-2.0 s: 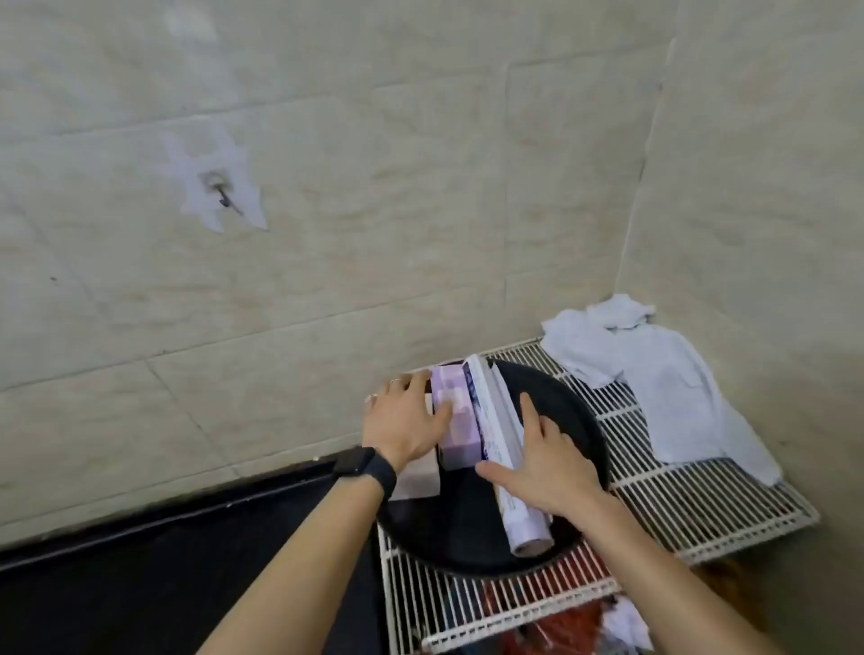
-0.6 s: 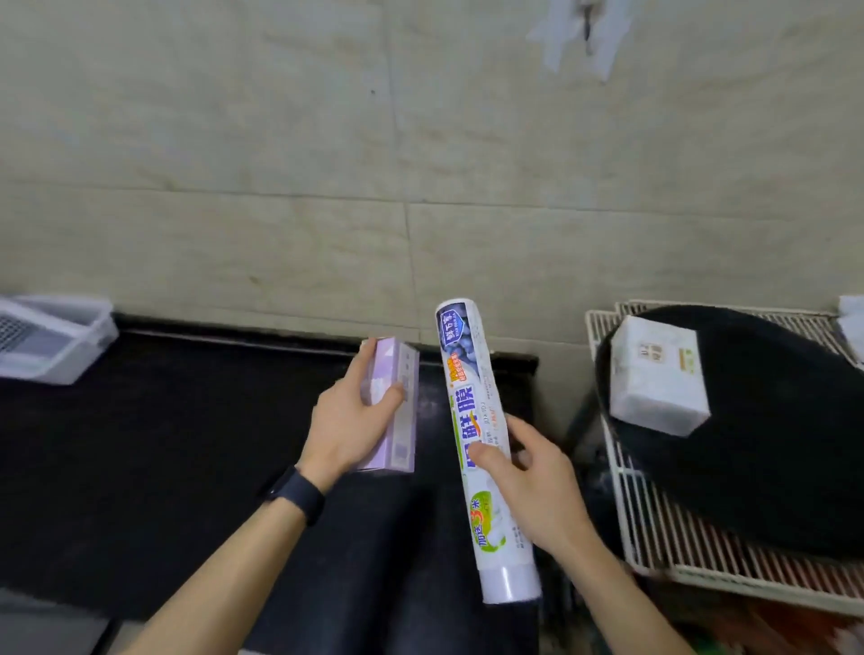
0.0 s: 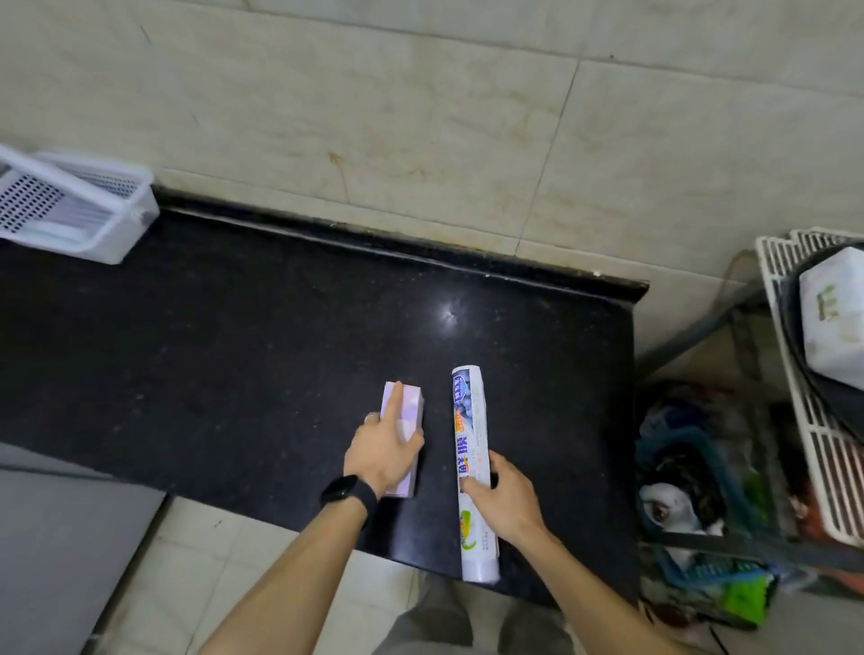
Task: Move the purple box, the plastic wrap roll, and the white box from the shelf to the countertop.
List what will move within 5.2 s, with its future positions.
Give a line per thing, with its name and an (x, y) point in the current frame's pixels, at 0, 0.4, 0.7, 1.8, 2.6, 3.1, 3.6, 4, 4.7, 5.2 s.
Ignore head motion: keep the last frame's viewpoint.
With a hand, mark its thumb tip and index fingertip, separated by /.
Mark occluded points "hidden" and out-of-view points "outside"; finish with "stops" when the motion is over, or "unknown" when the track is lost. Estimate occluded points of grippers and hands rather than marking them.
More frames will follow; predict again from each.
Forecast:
purple box: (401, 439) (402, 430) (401, 429) (404, 427) (404, 427) (404, 427) (404, 427) (400, 427) (357, 450) (265, 475)
thick plastic wrap roll: (474, 473) (448, 447) (450, 446) (447, 440) (447, 440) (447, 440) (447, 440) (447, 440) (445, 445) (400, 453)
printed plastic wrap sleeve: (473, 462) (447, 437) (449, 436) (446, 430) (446, 430) (446, 430) (446, 430) (446, 430) (445, 436) (395, 442)
white box with gold print: (834, 317) (834, 317) (834, 317) (850, 313) (739, 362) (531, 454) (524, 453) (521, 445) stops
left hand: (419, 426)/(395, 379) (425, 425)/(399, 386) (425, 427)/(398, 387) (821, 375)/(803, 322) (570, 389)/(537, 349) (422, 443)/(404, 403) (423, 458)/(400, 408) (423, 456)/(397, 409) (374, 487)/(358, 428) (288, 509)/(265, 447)
right hand: (464, 482)/(472, 457) (441, 454)/(451, 431) (444, 454)/(451, 438) outside (786, 417)/(829, 358) (534, 487)/(567, 438) (500, 501)/(538, 449) (484, 464)/(523, 437) (418, 471)/(467, 455) (387, 494)/(402, 472)

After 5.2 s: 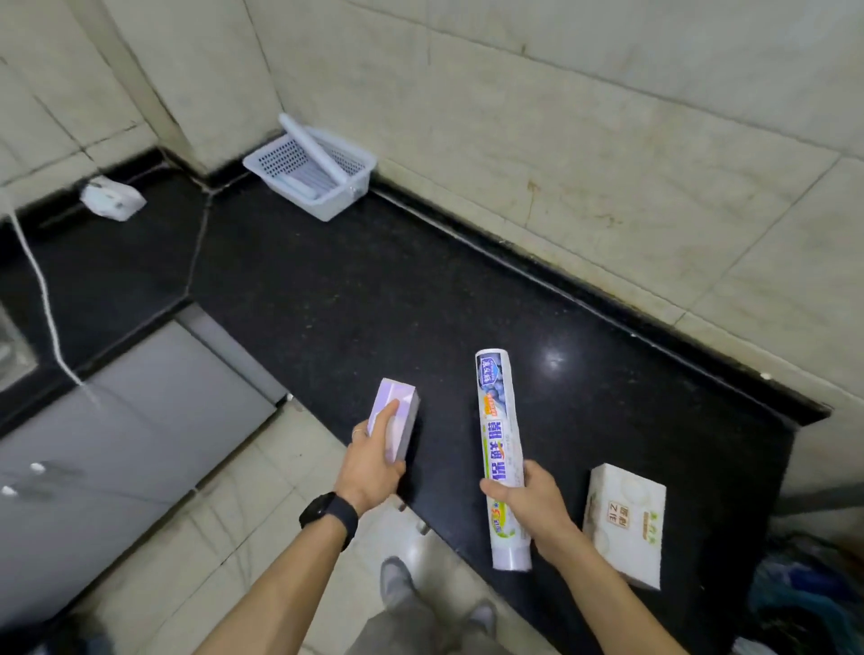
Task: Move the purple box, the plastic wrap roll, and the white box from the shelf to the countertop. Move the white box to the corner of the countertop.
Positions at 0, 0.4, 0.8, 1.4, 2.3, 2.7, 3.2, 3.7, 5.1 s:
purple box: (394, 423) (190, 388) outside (45, 249) (175, 201) (185, 196) (183, 190) (185, 202) (185, 202)
thick plastic wrap roll: (502, 459) (326, 359) (127, 299) (133, 247) (213, 212) (222, 212) stops
printed plastic wrap sleeve: (501, 447) (322, 347) (123, 288) (129, 239) (212, 207) (222, 207) stops
white box with gold print: (625, 524) (625, 524) (625, 524) (625, 524) (625, 524) (625, 524) (625, 524) (625, 524) (622, 501)
left hand: (396, 460)/(396, 401) (209, 414)/(176, 363) outside (51, 268)/(23, 226) (174, 206)/(169, 188) (193, 200)/(177, 179) (194, 199)/(184, 186) (313, 285)/(332, 271) (517, 476)/(539, 454)
right hand: (480, 489)/(498, 477) (308, 390)/(322, 373) (109, 334)/(129, 295) (110, 261)/(142, 224) (194, 214)/(221, 201) (201, 219)/(231, 207) (208, 211)/(238, 206) (325, 313)/(355, 306) (602, 494)/(635, 493)

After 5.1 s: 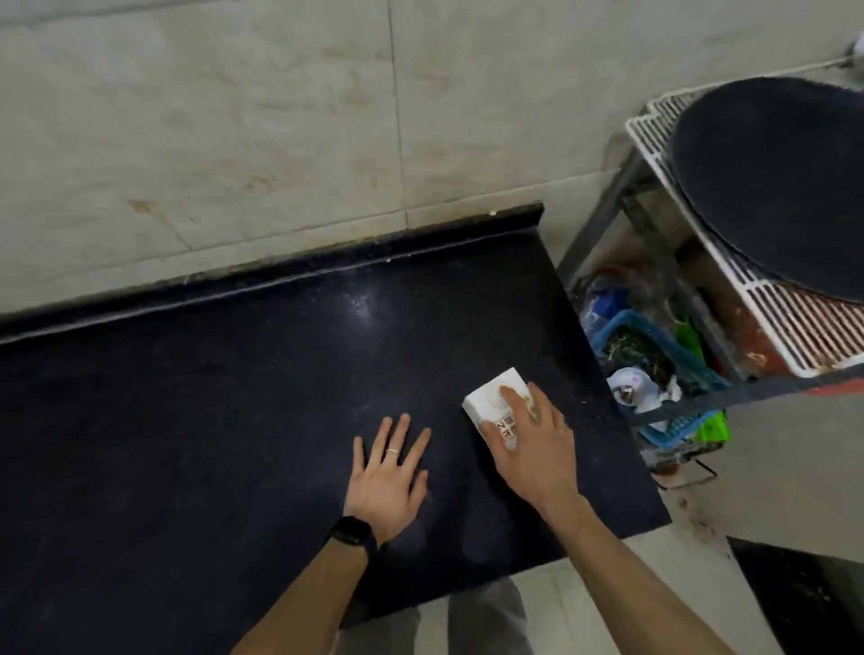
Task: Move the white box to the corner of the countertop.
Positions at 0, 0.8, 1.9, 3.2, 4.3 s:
white box with gold print: (502, 412) (412, 525) outside outside outside
left hand: (421, 477)/(419, 436) (304, 573)/(292, 530) outside outside outside
right hand: (487, 427)/(503, 395) (395, 530)/(403, 466) outside outside outside

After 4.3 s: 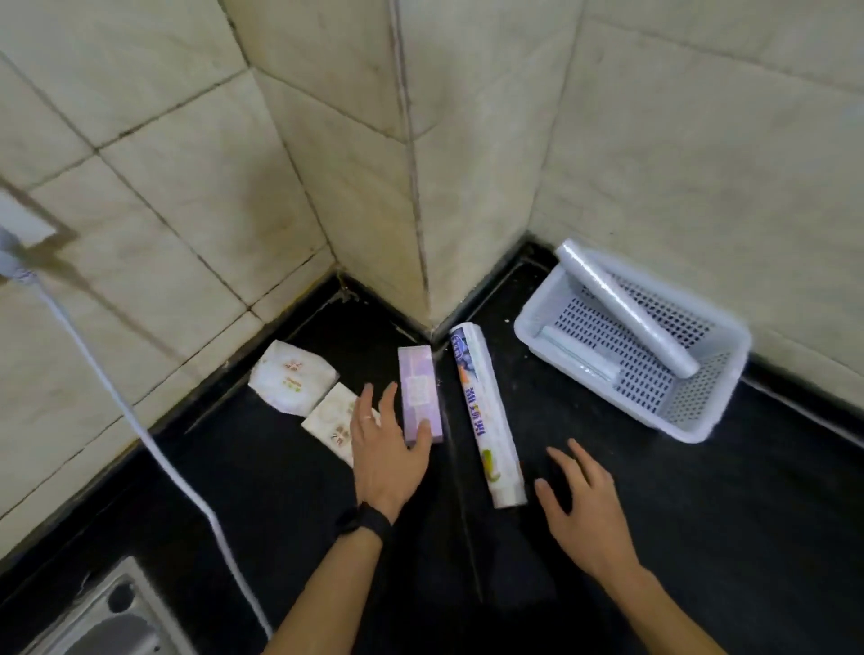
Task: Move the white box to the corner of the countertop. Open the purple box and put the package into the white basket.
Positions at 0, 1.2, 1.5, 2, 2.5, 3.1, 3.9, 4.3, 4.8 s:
purple box: (420, 393) (642, 533) (640, 556) (614, 534) (640, 525) (635, 529) (650, 529) (636, 516) (616, 510)
clear bag package with blue stripe: hidden hidden hidden hidden hidden (712, 562) (712, 566) (716, 562) (680, 556)
left hand: (423, 423)/(389, 387) (633, 586)/(664, 521) (693, 615)/(703, 551) (648, 578)/(688, 523) (680, 589)/(729, 558) (668, 586)/(732, 524) (695, 592)/(704, 494) (684, 595)/(714, 511) (655, 585)/(695, 512)
right hand: (538, 486)/(548, 453) (706, 586)/(734, 536) (698, 639)/(721, 562) (704, 581)/(709, 554) (760, 560)/(753, 551) (739, 567)/(726, 553) (787, 606)/(841, 577) (699, 573)/(716, 527) (682, 549)/(677, 543)

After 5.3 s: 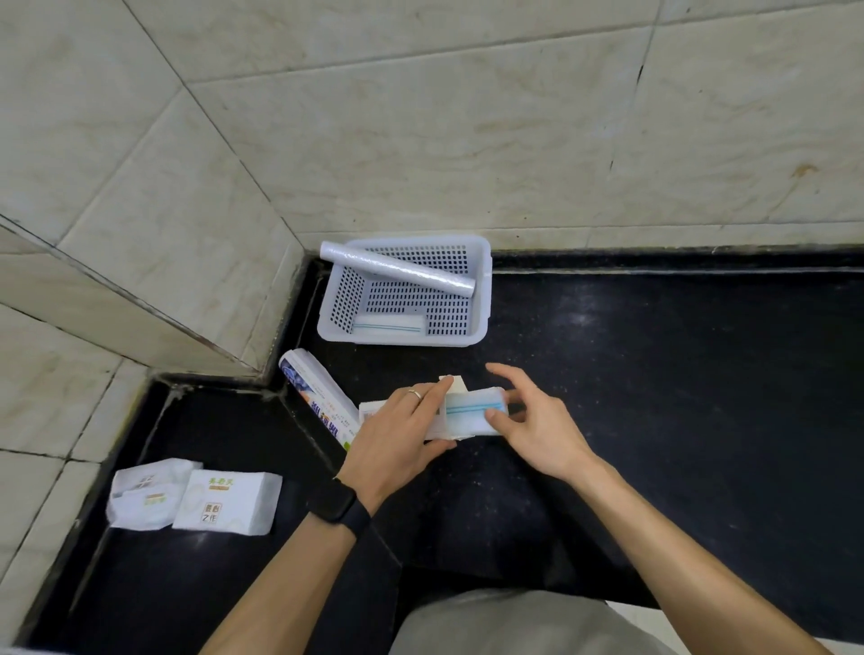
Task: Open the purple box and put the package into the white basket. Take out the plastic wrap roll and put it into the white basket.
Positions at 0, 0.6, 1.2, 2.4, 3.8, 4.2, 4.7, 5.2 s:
purple box: (421, 416) (446, 420) (472, 456) stops
thick plastic wrap roll: (325, 402) (325, 402) (325, 402) (325, 402) (325, 402) (327, 405) (332, 412) (313, 387)
clear bag package with blue stripe: (466, 413) (553, 381) (569, 429) (420, 296) (424, 326) stops
left hand: (451, 441)/(446, 372) (461, 440)/(438, 375) (510, 405)/(498, 384) (346, 331)/(318, 308) (351, 346)/(320, 314) (330, 377)/(285, 362) (358, 412)/(335, 425) (337, 390)/(334, 390)
right hand: (488, 411)/(485, 371) (595, 396)/(592, 369) (613, 446)/(609, 420) (433, 291)/(430, 282) (428, 320)/(428, 320) (406, 352)/(400, 340) (431, 427)/(425, 397) (402, 407)/(401, 407)

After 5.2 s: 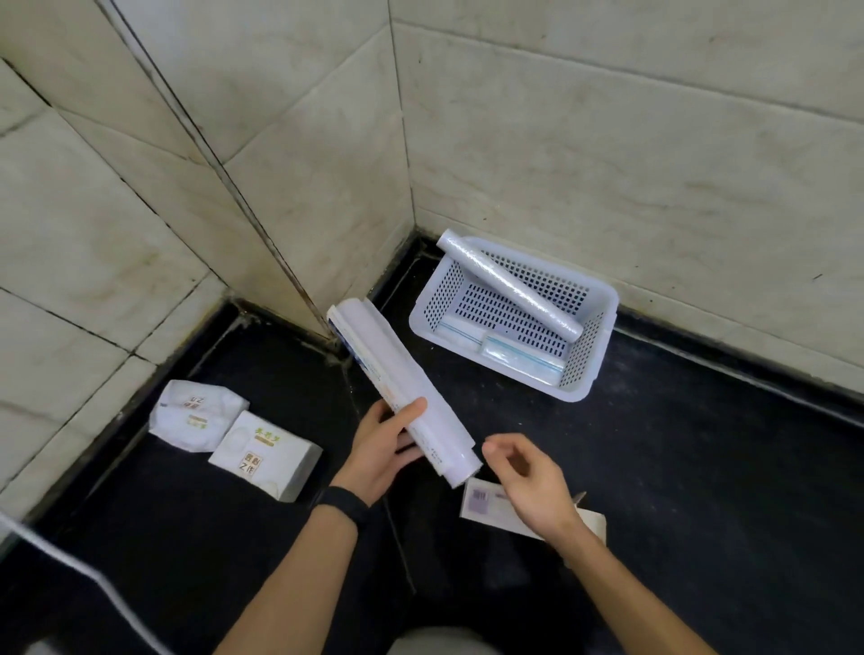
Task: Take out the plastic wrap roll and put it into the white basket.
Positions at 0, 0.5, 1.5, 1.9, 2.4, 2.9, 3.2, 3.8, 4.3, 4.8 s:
thick plastic wrap roll: (404, 392) (429, 391) (586, 417) (534, 426) (490, 311) (500, 301) (503, 293) stops
printed plastic wrap sleeve: (398, 385) (413, 386) (441, 425) (423, 419) stops
left hand: (425, 404)/(414, 395) (460, 410)/(439, 380) (418, 481)/(412, 426) (437, 360)/(424, 353) (405, 250)/(412, 260) (442, 243)/(439, 250) (466, 235)/(458, 247) (478, 267)/(450, 227) (497, 327)/(487, 283) (433, 454)/(420, 408)
right hand: (486, 449)/(482, 446) (526, 460)/(505, 471) (704, 507)/(672, 514) (648, 474)/(623, 495) (606, 342)/(590, 368) (574, 356)/(607, 339) (576, 360)/(602, 339) (576, 362)/(604, 338) (579, 362)/(608, 349) (512, 454)/(506, 430)

